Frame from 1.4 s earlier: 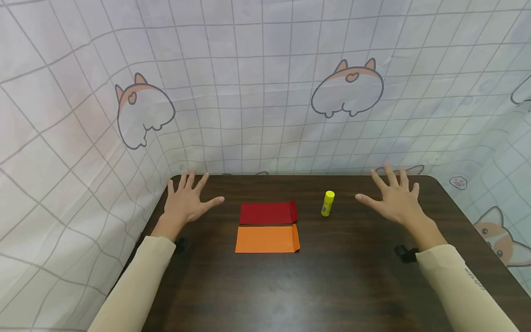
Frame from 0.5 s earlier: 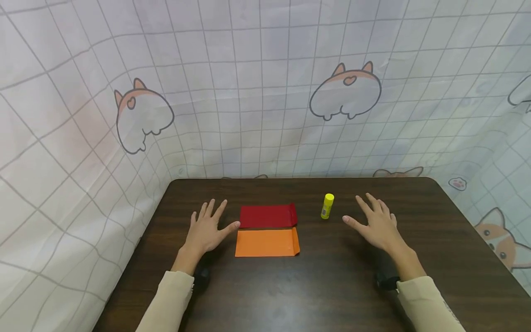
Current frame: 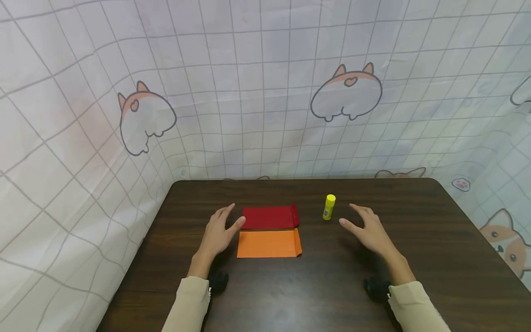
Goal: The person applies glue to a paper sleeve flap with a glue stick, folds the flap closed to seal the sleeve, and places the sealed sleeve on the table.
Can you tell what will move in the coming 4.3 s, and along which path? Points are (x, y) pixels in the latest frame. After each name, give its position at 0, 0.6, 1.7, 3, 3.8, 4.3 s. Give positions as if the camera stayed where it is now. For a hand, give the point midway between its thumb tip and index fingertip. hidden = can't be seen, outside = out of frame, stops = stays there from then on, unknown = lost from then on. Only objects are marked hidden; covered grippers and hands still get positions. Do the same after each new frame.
yellow glue stick cap: (331, 199) (331, 199) (331, 199) (335, 197) (332, 191) (323, 189)
left hand: (240, 210) (247, 211) (256, 223) stops
right hand: (342, 209) (333, 206) (324, 209) (326, 208) (323, 203) (317, 203)

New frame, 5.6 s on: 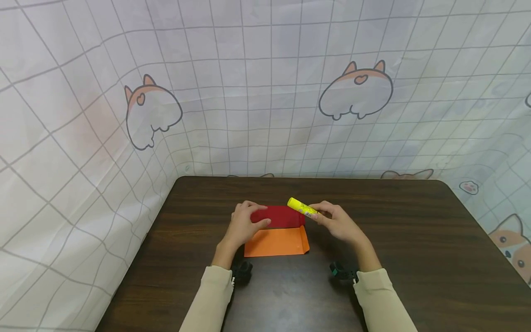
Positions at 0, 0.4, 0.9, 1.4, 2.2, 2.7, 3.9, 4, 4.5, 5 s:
yellow glue stick: (305, 209) (304, 213) (299, 216) (298, 215) (296, 213) stops
yellow glue stick cap: (293, 203) (288, 208) (283, 213) (281, 214) (279, 212) stops
left hand: (268, 213) (278, 208) (286, 210) (285, 212) (282, 210) stops

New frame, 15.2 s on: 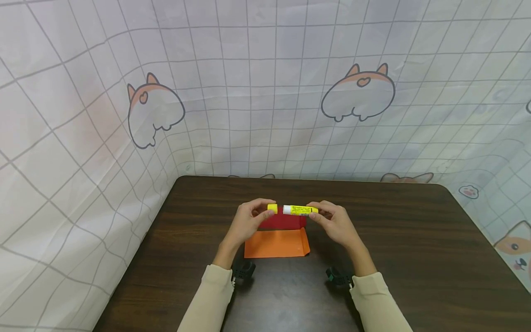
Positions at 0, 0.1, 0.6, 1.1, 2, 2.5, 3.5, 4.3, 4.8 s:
yellow glue stick cap: (272, 208) (272, 209) (271, 207) (269, 206) (265, 205) (261, 204) (246, 205) (236, 214) (235, 218)
left hand: (274, 207) (274, 207) (272, 206) (271, 205) (266, 203) (263, 202) (251, 202) (243, 212) (241, 215)

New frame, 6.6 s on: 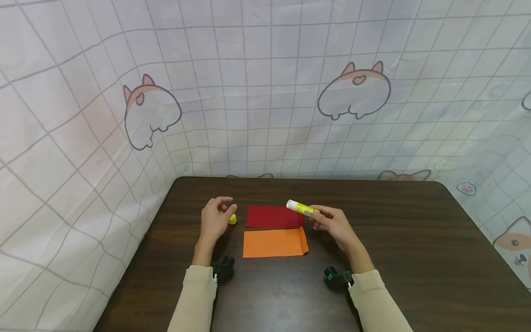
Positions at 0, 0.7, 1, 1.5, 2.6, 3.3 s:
yellow glue stick: (302, 208) (295, 207) (292, 207) (285, 209) stops
left hand: (236, 201) (262, 202) (273, 205) (280, 206) stops
right hand: (308, 209) (301, 207) (298, 207) (291, 209) stops

